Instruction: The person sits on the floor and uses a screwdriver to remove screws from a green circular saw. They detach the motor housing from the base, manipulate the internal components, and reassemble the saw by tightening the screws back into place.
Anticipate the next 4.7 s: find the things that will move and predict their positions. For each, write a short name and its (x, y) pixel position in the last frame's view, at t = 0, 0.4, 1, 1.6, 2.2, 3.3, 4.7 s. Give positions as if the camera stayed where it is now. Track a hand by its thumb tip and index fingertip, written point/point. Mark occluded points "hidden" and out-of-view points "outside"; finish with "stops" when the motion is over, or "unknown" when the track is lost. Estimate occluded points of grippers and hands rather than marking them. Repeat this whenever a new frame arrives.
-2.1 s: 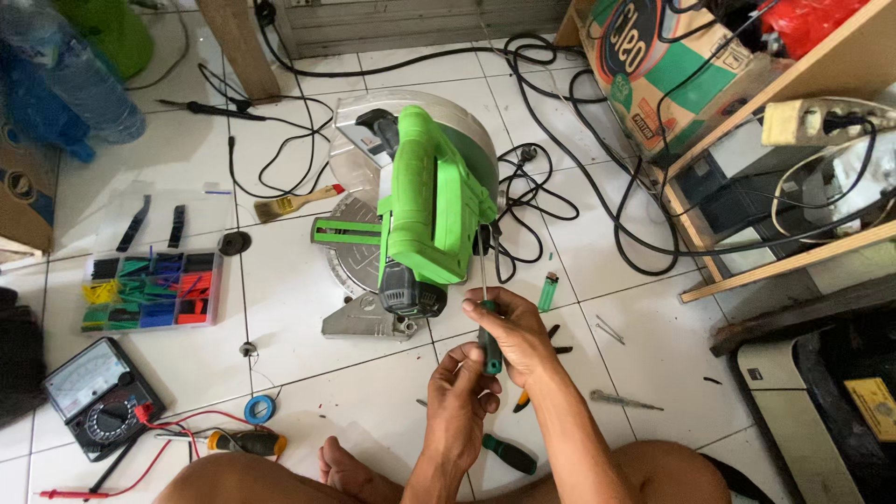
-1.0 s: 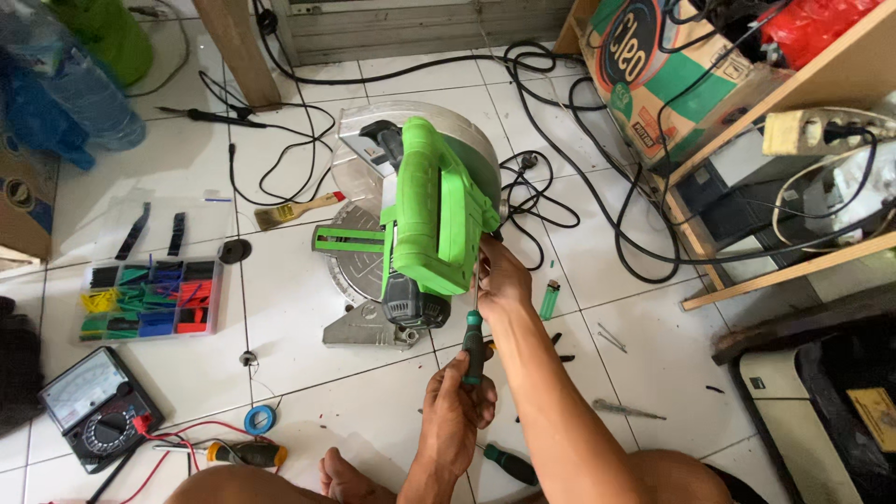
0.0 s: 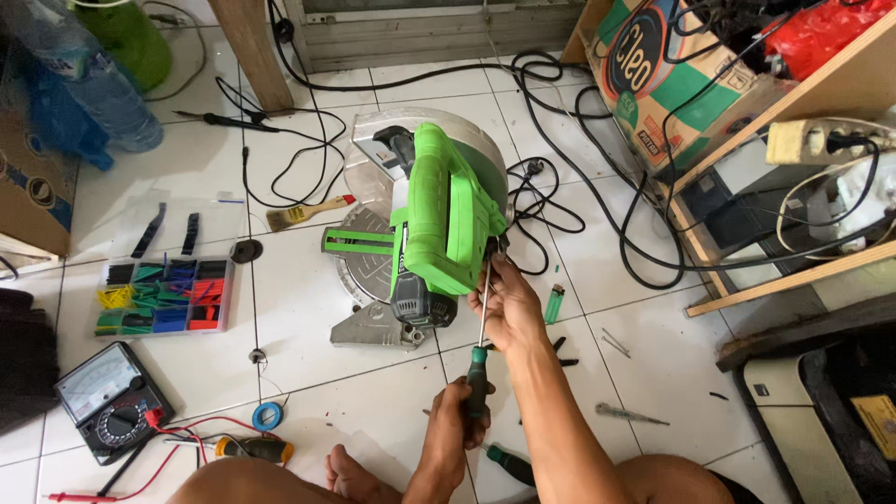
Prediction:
green and silver circular miter saw: (423, 230) (423, 230) (423, 230) (423, 230) (423, 230) (425, 224) (418, 259)
long screwdriver with green and black handle: (479, 350) (503, 370) (517, 382) (493, 367) (507, 366) (502, 392) (570, 426)
small black screw: hidden (538, 286) (570, 306) (596, 329) (588, 329) stops
left hand: (462, 389)/(491, 393) (479, 410)/(503, 410) (491, 420)/(503, 412) (472, 397)/(491, 413) (494, 402)/(505, 407) (406, 145)/(358, 124) (374, 229)/(325, 196)
right hand: (494, 256)/(496, 262) (544, 289)/(544, 277) (576, 314)/(572, 303) (597, 331)/(597, 328) (559, 360)/(536, 367) (504, 412)/(490, 422) (572, 468)/(586, 439)

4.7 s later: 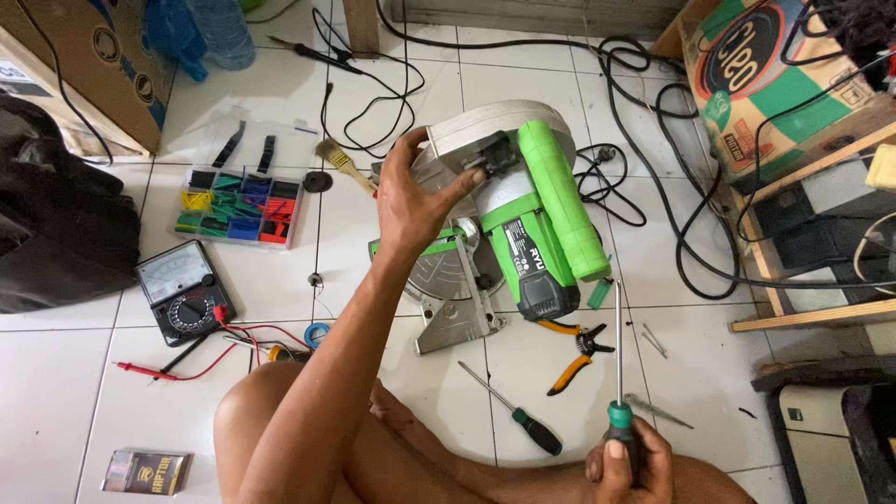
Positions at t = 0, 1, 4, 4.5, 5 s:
green and silver circular miter saw: (497, 217) (508, 220) hidden hidden (529, 202)
long screwdriver with green and black handle: (619, 403) (602, 405) (594, 406) (595, 405) (587, 406)
left hand: (477, 173)/(431, 135) (526, 169)/(502, 111) unknown
right hand: (616, 442)/(632, 419) (605, 438)/(608, 419) (605, 436)/(601, 421) (605, 434)/(599, 420) (597, 434)/(593, 423)

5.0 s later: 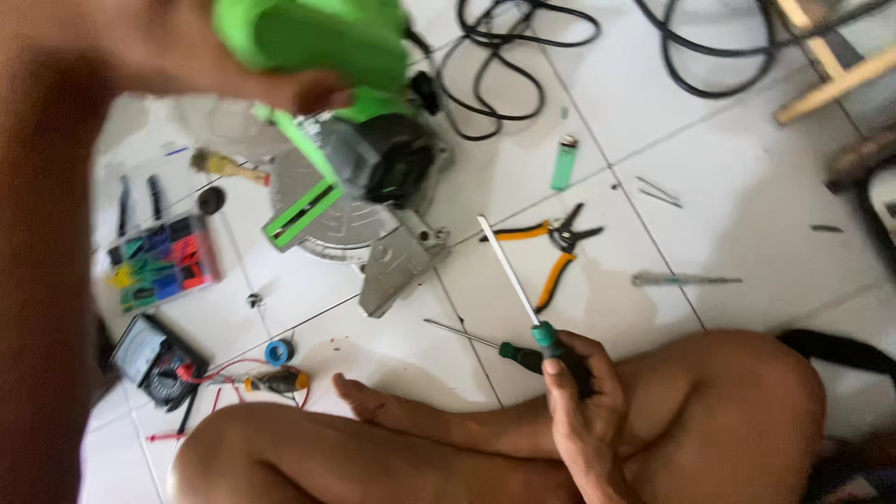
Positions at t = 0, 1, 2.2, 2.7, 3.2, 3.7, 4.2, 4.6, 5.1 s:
green and silver circular miter saw: (336, 126) (319, 116) (272, 49) (202, 27) (189, 20) (175, 13) (179, 13) (180, 13) (193, 14)
long screwdriver with green and black handle: (539, 326) (524, 313) (531, 320) (529, 312) (532, 312) (532, 311) (528, 311) (528, 309) (537, 300)
left hand: (316, 103)/(359, 55) (260, 173)/(226, 72) outside outside unknown
right hand: (553, 359)/(555, 340) (537, 348)/(534, 330) (548, 353)/(542, 336) (548, 346)/(541, 329) (549, 345)/(543, 328) (548, 343)/(544, 326) (546, 343)/(541, 325) (546, 342)/(542, 325) (555, 330)/(546, 318)

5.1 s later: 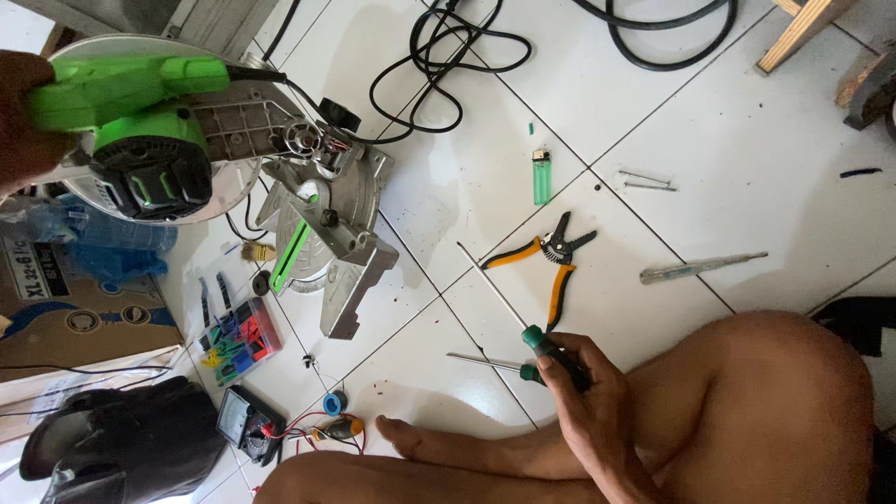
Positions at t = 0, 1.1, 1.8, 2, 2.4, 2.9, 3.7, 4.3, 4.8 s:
green and silver circular miter saw: (213, 148) (218, 149) (219, 152) (222, 154) (250, 178) (268, 195) (264, 205) (251, 223) (141, 271)
long screwdriver with green and black handle: (528, 329) (533, 320) (532, 321) (532, 320) (530, 321) (533, 320) (529, 319) (527, 318) (559, 305)
left hand: (70, 129)/(49, 110) (80, 127)/(51, 123) (88, 130)/(50, 130) (91, 130)/(58, 126) (124, 167)/(104, 150) (157, 202)/(157, 186) (189, 216)/(199, 223) (219, 214)/(223, 216) (60, 304)/outside
right hand: (546, 357)/(542, 344) (549, 347)/(542, 338) (548, 347)/(540, 342) (547, 348)/(539, 339) (548, 347)/(539, 339) (550, 348)/(541, 340) (547, 345)/(539, 338) (544, 341)/(536, 337) (569, 336)/(561, 322)

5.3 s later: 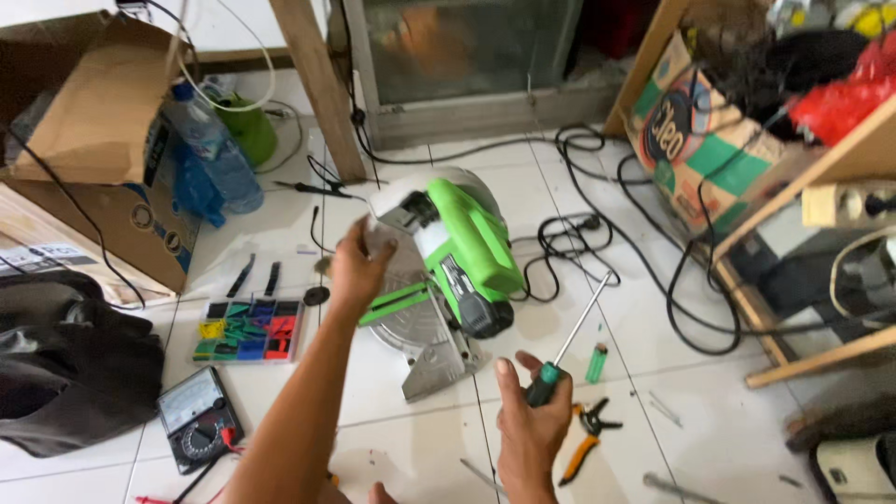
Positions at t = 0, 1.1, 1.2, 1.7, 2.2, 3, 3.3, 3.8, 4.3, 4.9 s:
green and silver circular miter saw: (441, 273) (458, 294) (464, 301) (491, 306) (503, 314) (482, 321) (495, 318) (508, 318) (498, 321) (500, 319)
long screwdriver with green and black handle: (554, 364) (606, 324) (614, 316) (641, 288) (635, 273) (598, 390) (573, 466) (554, 494) stops
paintbrush with wooden handle: (329, 265) (345, 358) (346, 375) (399, 444) (426, 473) stops
left hand: (393, 244)/(370, 216) (419, 309)/(401, 307) (431, 323)/(410, 321) (483, 379)/(459, 347) (506, 405)/(479, 359) (487, 402)/(468, 348) (467, 349)/(459, 333) (483, 355)/(458, 330) stops
right hand: (508, 363)/(525, 369) (585, 309)/(582, 336) (598, 303)/(593, 327) (632, 269)/(626, 286) (631, 255)/(619, 267) (596, 389)/(597, 404) (586, 483)/(584, 467) (581, 291)/(575, 276) (503, 250)/(533, 252) (520, 250)/(547, 262)

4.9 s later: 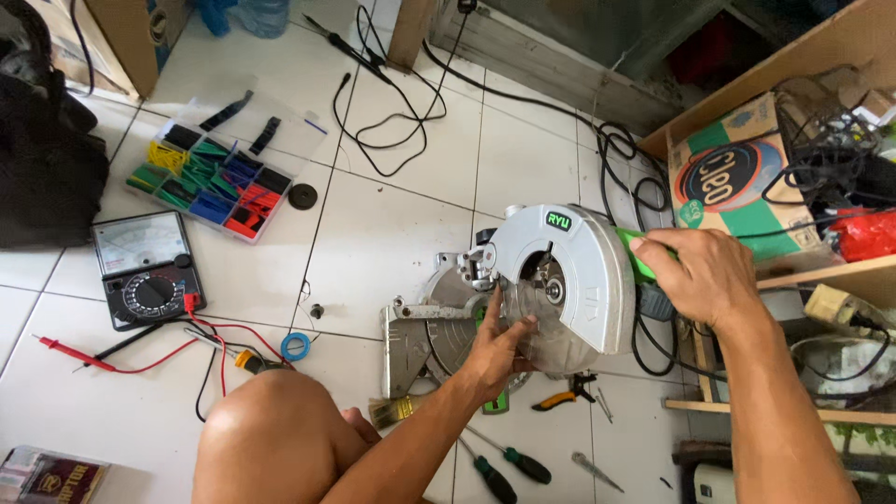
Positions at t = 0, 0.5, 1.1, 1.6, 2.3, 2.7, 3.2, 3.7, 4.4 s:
green and silver circular miter saw: (546, 294) (546, 297) (546, 297) (539, 312) (539, 325) (555, 328) (559, 325) (573, 324) (625, 334)
left hand: (532, 319)/(496, 288) (532, 321)/(497, 290) (536, 322)/(495, 293) (539, 353)/(490, 329) (525, 370)/(492, 347) (591, 376)/(542, 319) (600, 387)/(555, 340) (598, 391)/(560, 332) (627, 386)/(570, 318)
right hand: (640, 247)/(647, 268) (623, 285)/(668, 280) (628, 261)/(654, 257) (634, 298)/(648, 295) (623, 342)/(634, 329) (621, 351)/(636, 338) (621, 351)/(637, 337) (636, 334)/(653, 330) (662, 298)/(684, 305)

